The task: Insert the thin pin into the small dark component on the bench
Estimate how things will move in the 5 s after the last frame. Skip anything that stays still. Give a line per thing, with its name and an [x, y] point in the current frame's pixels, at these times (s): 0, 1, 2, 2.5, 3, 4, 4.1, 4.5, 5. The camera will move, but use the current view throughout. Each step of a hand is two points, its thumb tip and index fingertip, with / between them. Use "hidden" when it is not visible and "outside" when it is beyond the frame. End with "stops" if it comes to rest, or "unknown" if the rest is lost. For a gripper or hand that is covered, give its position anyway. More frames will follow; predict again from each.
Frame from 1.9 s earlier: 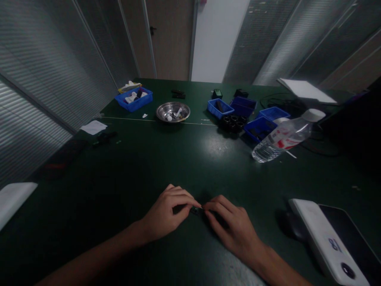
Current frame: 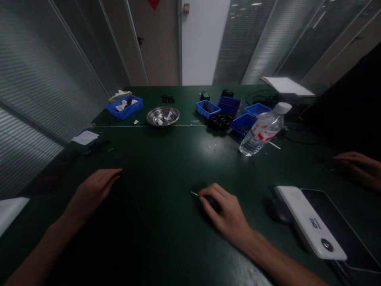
small dark component with green circuit board: [121, 173] [92, 172] [92, 173] [90, 173] [90, 173] [188, 198] [185, 199] stops
left hand: [118, 180]/[122, 171] [86, 178]/[92, 172] [85, 180]/[91, 171] [87, 176]/[88, 173] [87, 175]/[87, 174] [187, 205]/[194, 201] [188, 204]/[192, 198] [185, 198]/[190, 195] [186, 201]/[190, 197]

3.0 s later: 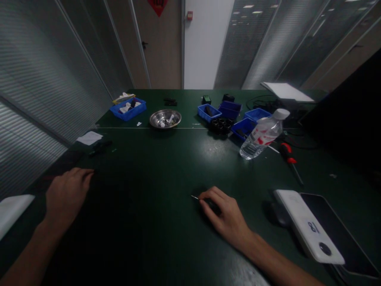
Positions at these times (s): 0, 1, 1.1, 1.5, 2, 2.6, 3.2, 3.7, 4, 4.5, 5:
small dark component with green circuit board: [94, 173] [189, 199] [186, 200] [185, 197] [185, 199] [186, 199] [188, 200] [191, 201] [192, 204] [191, 207] [191, 208]
left hand: [91, 175]/[91, 174] [188, 206]/[195, 202] [188, 205]/[193, 200] [186, 200]/[190, 196] [186, 202]/[191, 198] [186, 202]/[190, 199] [186, 204]/[194, 198] [186, 205]/[196, 199] [189, 210]/[197, 207] [190, 211]/[197, 204] [189, 206]/[196, 205]
right hand: [204, 202]/[200, 202] [203, 203]/[199, 203] [203, 204]/[199, 204] [204, 202]/[200, 199] [203, 205]/[197, 200] [205, 205]/[198, 197] [204, 205]/[199, 196] [202, 208]/[196, 201] stops

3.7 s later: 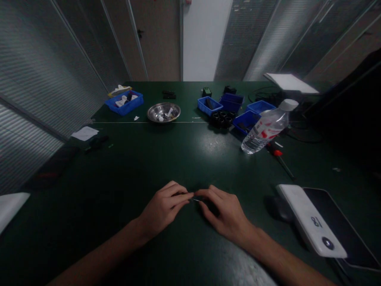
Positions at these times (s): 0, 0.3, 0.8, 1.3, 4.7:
small dark-handled screwdriver with thin metal tip: [206, 203] [206, 206] [205, 206] [206, 206] outside
small dark component with green circuit board: [192, 198] [193, 201] [192, 203] [192, 205] [87, 178]
left hand: [187, 201]/[197, 195] [190, 207]/[199, 203] [191, 207]/[198, 201] [190, 203]/[197, 202] [85, 183]/[91, 174]
right hand: [203, 204]/[197, 197] [202, 207]/[195, 199] [202, 206]/[196, 201] [203, 206]/[196, 201] outside/[227, 280]

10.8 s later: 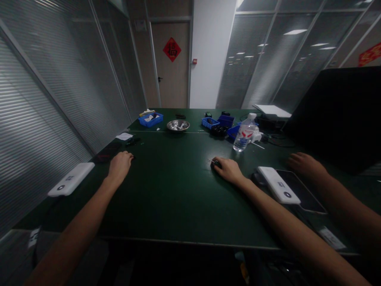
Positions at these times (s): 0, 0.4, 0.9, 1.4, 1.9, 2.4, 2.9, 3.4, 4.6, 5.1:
small dark-handled screwdriver with thin metal tip: [216, 164] [216, 164] [216, 164] [216, 164] [216, 164] [211, 169] [210, 173] [211, 173] [209, 175] [208, 177]
small dark component with green circuit board: [133, 157] [133, 157] [133, 157] [133, 157] [137, 157] [200, 174] [198, 173] [199, 174] [200, 173] [200, 177]
left hand: [133, 159]/[135, 158] [132, 158]/[135, 157] [132, 158]/[135, 157] [132, 158]/[134, 158] [137, 159]/[139, 158] [199, 176]/[202, 176] [198, 176]/[200, 174] [198, 177]/[201, 173] [198, 175]/[203, 172] [199, 179]/[203, 177]
right hand: [215, 167]/[213, 163] [215, 166]/[213, 163] [215, 166]/[213, 163] [215, 166]/[213, 163] [215, 167]/[213, 163] [209, 172]/[209, 171] [208, 176]/[207, 175] [208, 175]/[207, 176] [205, 176]/[204, 177] [205, 178]/[203, 177]

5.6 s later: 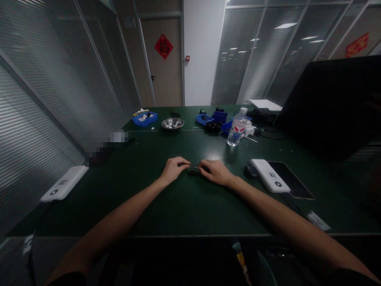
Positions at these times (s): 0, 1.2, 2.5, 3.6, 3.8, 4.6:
small dark component with green circuit board: [192, 172] [190, 167] [123, 157] [122, 157] hidden hidden
left hand: [189, 166]/[192, 165] [190, 171]/[192, 167] [122, 158]/[124, 156] [122, 159]/[123, 159] [122, 159]/[123, 160] unknown

